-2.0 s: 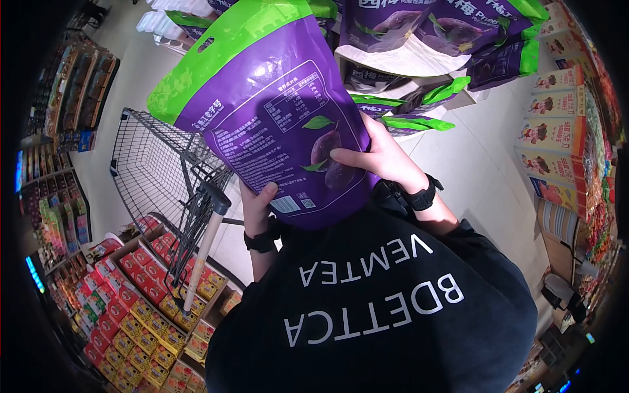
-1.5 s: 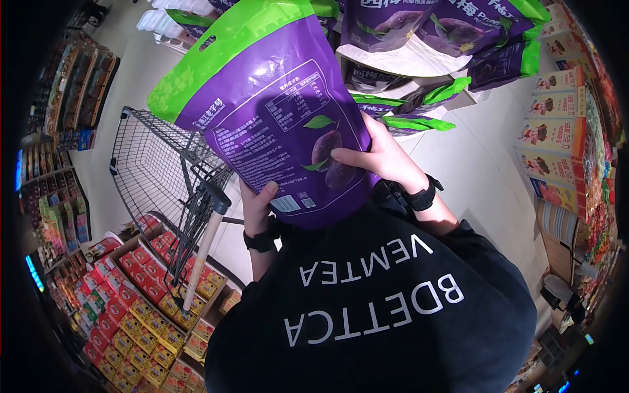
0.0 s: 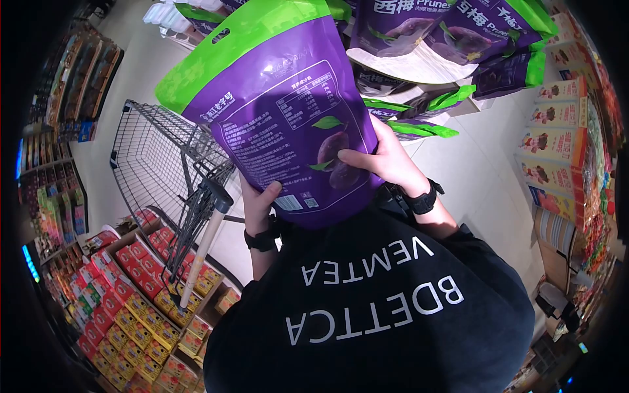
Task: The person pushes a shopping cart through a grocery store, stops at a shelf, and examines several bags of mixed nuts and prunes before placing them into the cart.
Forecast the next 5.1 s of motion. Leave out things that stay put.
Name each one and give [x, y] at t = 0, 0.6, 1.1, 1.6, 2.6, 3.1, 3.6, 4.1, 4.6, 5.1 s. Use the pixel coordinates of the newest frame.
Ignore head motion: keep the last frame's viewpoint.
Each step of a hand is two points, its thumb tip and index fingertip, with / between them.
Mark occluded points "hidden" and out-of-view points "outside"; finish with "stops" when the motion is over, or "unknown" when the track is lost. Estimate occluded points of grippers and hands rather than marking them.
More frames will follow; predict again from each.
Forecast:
purple and green prune bag: [282, 113] [274, 123] [261, 135] [254, 136] [187, 144] [261, 66] [284, 47] [276, 45] stops
purple and green prune bag: [395, 22] [395, 22] [395, 22] [395, 22] [395, 22] [395, 22] [395, 22] [395, 22] outside [421, 36]
left hand: [277, 182]/[256, 151] [275, 184]/[232, 149] [271, 189]/[231, 152] [267, 188]/[221, 147] [214, 183]/[229, 154] [251, 128]/[228, 106] [263, 66]/[247, 44] [294, 60]/[282, 41] [400, 13]/outside [411, 60]/[387, 57]
right hand: [341, 157]/[335, 115] [336, 157]/[331, 120] [331, 164]/[319, 132] [322, 159]/[316, 143] [277, 182]/[249, 130] [300, 113]/[303, 96] [293, 83]/[298, 68] [367, 87]/[372, 71] [437, 94]/[442, 77] [462, 107]/[475, 65]

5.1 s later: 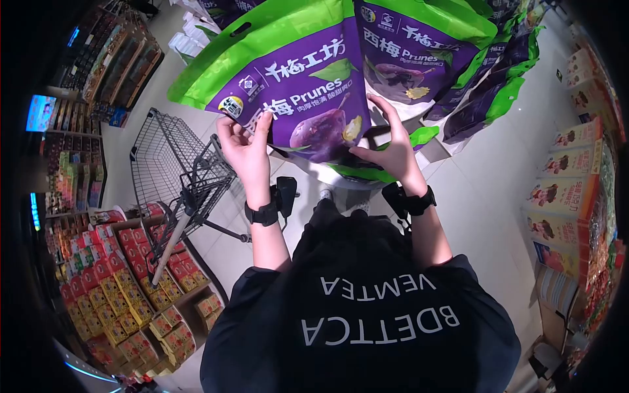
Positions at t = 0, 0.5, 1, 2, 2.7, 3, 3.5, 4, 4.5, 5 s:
purple and green prune bag: [293, 86] [318, 116] [306, 121] [325, 94] [297, 127] stops
left hand: [268, 113]/[247, 114] [305, 191]/[276, 141] [274, 195]/[260, 147] [305, 223]/[272, 151] [266, 199]/[280, 176] [265, 193]/[279, 171] [263, 182]/[272, 153] [266, 183]/[275, 155] unknown
right hand: [355, 148]/[372, 102] [350, 177]/[360, 141] [315, 187]/[330, 150] [300, 185]/[323, 143] [320, 188]/[358, 122] [314, 192]/[360, 124] [305, 194]/[350, 133] stops

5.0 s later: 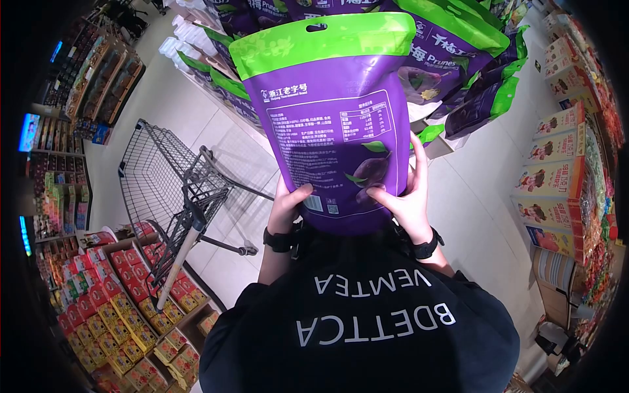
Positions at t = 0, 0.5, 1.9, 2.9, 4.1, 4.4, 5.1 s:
purple and green prune bag: [334, 126] [335, 128] [337, 132] [336, 138] [391, 92] [372, 68] [351, 87]
right hand: [371, 192]/[404, 130] [377, 190]/[404, 131] [383, 172]/[403, 126] [383, 175]/[403, 128] [393, 144]/[390, 120] [381, 101]/[390, 84] [393, 183]/[404, 168]

